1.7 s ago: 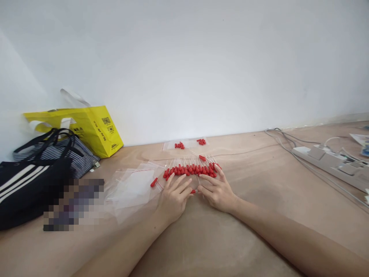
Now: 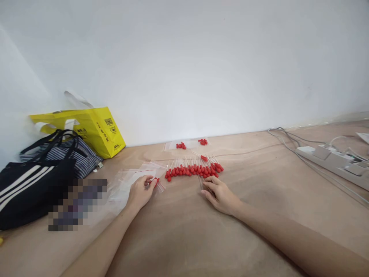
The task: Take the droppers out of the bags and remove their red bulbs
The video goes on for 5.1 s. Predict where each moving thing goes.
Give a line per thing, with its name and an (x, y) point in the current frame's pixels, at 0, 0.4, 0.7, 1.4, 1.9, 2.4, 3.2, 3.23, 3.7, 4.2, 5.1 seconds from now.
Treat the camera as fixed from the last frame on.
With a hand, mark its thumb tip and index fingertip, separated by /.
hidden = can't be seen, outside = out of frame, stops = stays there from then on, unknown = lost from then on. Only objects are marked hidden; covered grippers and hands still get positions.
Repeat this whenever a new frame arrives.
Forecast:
clear glass dropper tube: (201, 184) (203, 187) (206, 190) (206, 190) (206, 190) hidden hidden hidden hidden hidden hidden
red rubber bulb: (204, 158) (204, 158) (204, 158) (204, 158) (215, 164) (196, 195) (191, 196) (191, 196) (194, 194) (195, 197) (178, 191)
clear glass dropper tube: (212, 162) (212, 162) (212, 160) hidden hidden (193, 183) (199, 193) (199, 194) (200, 194) (201, 196) (211, 185)
left hand: (155, 179)/(154, 179) (167, 185)/(167, 184) (175, 191)/(176, 192) (185, 196)/(189, 194) (195, 194)/(198, 188) (194, 186)/(197, 191) (193, 196)/(193, 196) (193, 196)/(194, 196) (193, 195)/(197, 192) (191, 197)/(196, 199) (174, 192)/(178, 190)
right hand: (204, 192)/(203, 191) (208, 185)/(205, 182) (208, 161)/(209, 160) (203, 162)/(204, 162) (209, 166)/(212, 165) (199, 198)/(200, 198) (204, 198)/(198, 189) (204, 196)/(198, 190) (203, 194)/(198, 191) (208, 193)/(202, 197) (216, 187)/(210, 185)

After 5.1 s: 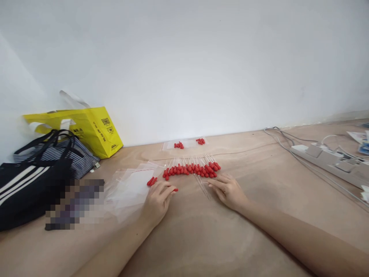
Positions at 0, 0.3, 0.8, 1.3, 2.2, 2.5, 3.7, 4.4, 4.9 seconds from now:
red rubber bulb: (175, 190) (161, 179) (155, 181) (156, 182) stops
clear glass dropper tube: (208, 184) (205, 181) (203, 190) (197, 184) hidden hidden hidden hidden hidden
red rubber bulb: hidden hidden hidden hidden (212, 167) (211, 164) (194, 199) (187, 194) (190, 194)
clear glass dropper tube: hidden hidden hidden hidden hidden hidden (192, 182) (195, 191) (196, 194)
left hand: (172, 191)/(176, 189) (159, 182)/(165, 175) (158, 182)/(154, 177) (170, 189)/(168, 186) (197, 198)/(192, 184) (207, 211)/(205, 192) (194, 183)/(195, 191) (189, 195)/(191, 192) (188, 196)/(194, 192)
right hand: (213, 186)/(207, 184) (216, 186)/(207, 185) (208, 206)/(202, 192) (202, 199)/(199, 189) (208, 169)/(207, 170) (205, 166)/(209, 167) (200, 193)/(201, 197) (200, 191)/(195, 192) (200, 193)/(195, 197)

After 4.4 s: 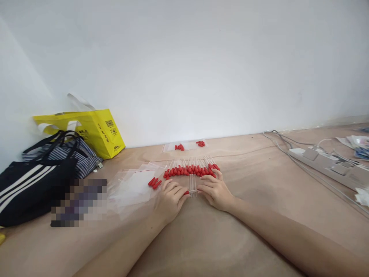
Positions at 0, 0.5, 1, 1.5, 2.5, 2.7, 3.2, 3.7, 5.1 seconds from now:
red rubber bulb: (187, 193) (190, 194) (190, 198) (189, 198) (169, 182) (163, 177) (162, 183) hidden (160, 184)
clear glass dropper tube: (195, 191) (196, 193) (196, 197) (195, 197) (200, 187) (198, 180) (197, 183) (196, 184) hidden
left hand: (189, 194)/(191, 192) (188, 196)/(193, 192) (189, 198)/(191, 198) (186, 198)/(190, 199) (169, 185)/(173, 186) (163, 179)/(166, 178) (162, 184)/(166, 176) (176, 182)/(177, 180) (189, 182)/(192, 181)
right hand: (199, 191)/(195, 192) (199, 193)/(194, 196) (200, 195)/(198, 198) (201, 195)/(197, 198) (205, 188)/(203, 189) (206, 184)/(200, 183) (206, 186)/(200, 187) (196, 192)/(194, 184) (197, 191)/(194, 189)

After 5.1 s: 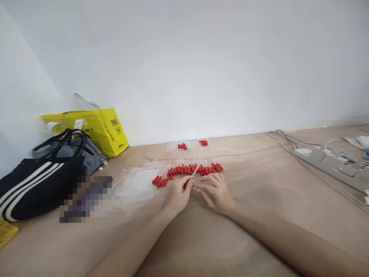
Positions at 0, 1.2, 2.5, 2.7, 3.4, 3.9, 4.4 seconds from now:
red rubber bulb: (186, 185) (194, 192) (157, 178) (158, 179) (158, 179) hidden hidden
clear glass dropper tube: (194, 172) (200, 192) (201, 182) (201, 185) hidden hidden hidden
red rubber bulb: hidden hidden hidden hidden (215, 171) (214, 174) (196, 190)
left hand: (192, 181)/(195, 180) (195, 193)/(194, 192) (160, 176)/(160, 171) (163, 177)/(162, 173) (206, 207)/(214, 200) (205, 202)/(211, 196) (195, 179)/(197, 189)
right hand: (201, 190)/(197, 187) (203, 192)/(203, 192) (206, 185)/(202, 185) (203, 188)/(199, 182) (212, 173)/(213, 169) (215, 170)/(215, 171) (200, 191)/(197, 189)

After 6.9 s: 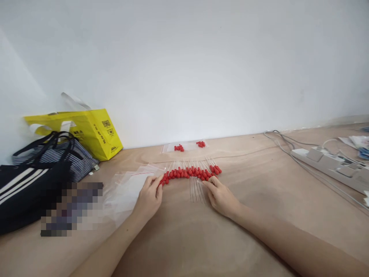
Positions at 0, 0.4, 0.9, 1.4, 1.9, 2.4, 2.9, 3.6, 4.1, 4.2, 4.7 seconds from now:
red rubber bulb: (162, 182) (165, 186) (170, 187) stops
red rubber bulb: hidden hidden hidden (214, 168) (211, 170) (198, 190) (187, 197) (192, 201) (192, 203) (188, 201) (157, 183)
clear glass dropper tube: hidden hidden hidden hidden hidden (196, 173) (195, 194) (198, 200) (198, 202) (199, 198) (201, 179)
left hand: (162, 184)/(166, 178) (167, 189)/(166, 191) (194, 208)/(197, 198) (212, 213)/(220, 205) (203, 203)/(212, 197) (197, 183)/(200, 190) (187, 198)/(188, 198) (189, 201)/(193, 202) (188, 202)/(191, 205) (182, 200)/(186, 203) (158, 184)/(162, 174)
right hand: (211, 189)/(202, 185) (209, 189)/(203, 190) (212, 174)/(211, 175) (209, 175)/(208, 173) (210, 173)/(210, 174) (201, 193)/(200, 193) (201, 198)/(196, 190) (201, 198)/(198, 200) (202, 200)/(199, 202) (206, 196)/(203, 198) (208, 186)/(197, 178)

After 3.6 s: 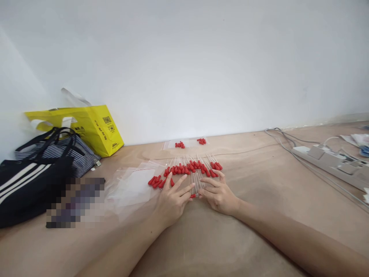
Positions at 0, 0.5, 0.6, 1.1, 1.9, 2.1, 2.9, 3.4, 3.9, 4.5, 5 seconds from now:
red rubber bulb: (193, 196) (192, 198) (189, 196) (159, 178) (162, 183) (162, 184) (162, 184) (162, 184) hidden hidden hidden
clear glass dropper tube: (199, 195) (199, 197) (200, 194) (201, 176) (197, 181) hidden hidden hidden hidden hidden hidden
red rubber bulb: hidden hidden hidden hidden hidden hidden (220, 175) (196, 186) (183, 192) (191, 193) (192, 198)
clear glass dropper tube: hidden hidden hidden hidden hidden hidden hidden (191, 175) (196, 186) (198, 193) (199, 198)
left hand: (190, 196)/(193, 198) (189, 197)/(192, 201) (183, 195)/(187, 198) (159, 180)/(163, 170) (167, 183)/(168, 179) (187, 211)/(192, 191) (191, 216)/(195, 192) (199, 188)/(200, 191) (183, 193)/(185, 192) (189, 195)/(196, 188) (187, 198)/(193, 198)
right hand: (202, 193)/(198, 196) (203, 195)/(200, 197) (207, 192)/(204, 194) (209, 182)/(198, 174) (197, 187)/(193, 180) (209, 179)/(207, 176) (217, 175)/(219, 177) (200, 193)/(201, 195) (208, 191)/(202, 179) (202, 194)/(194, 190) (204, 197)/(201, 199)

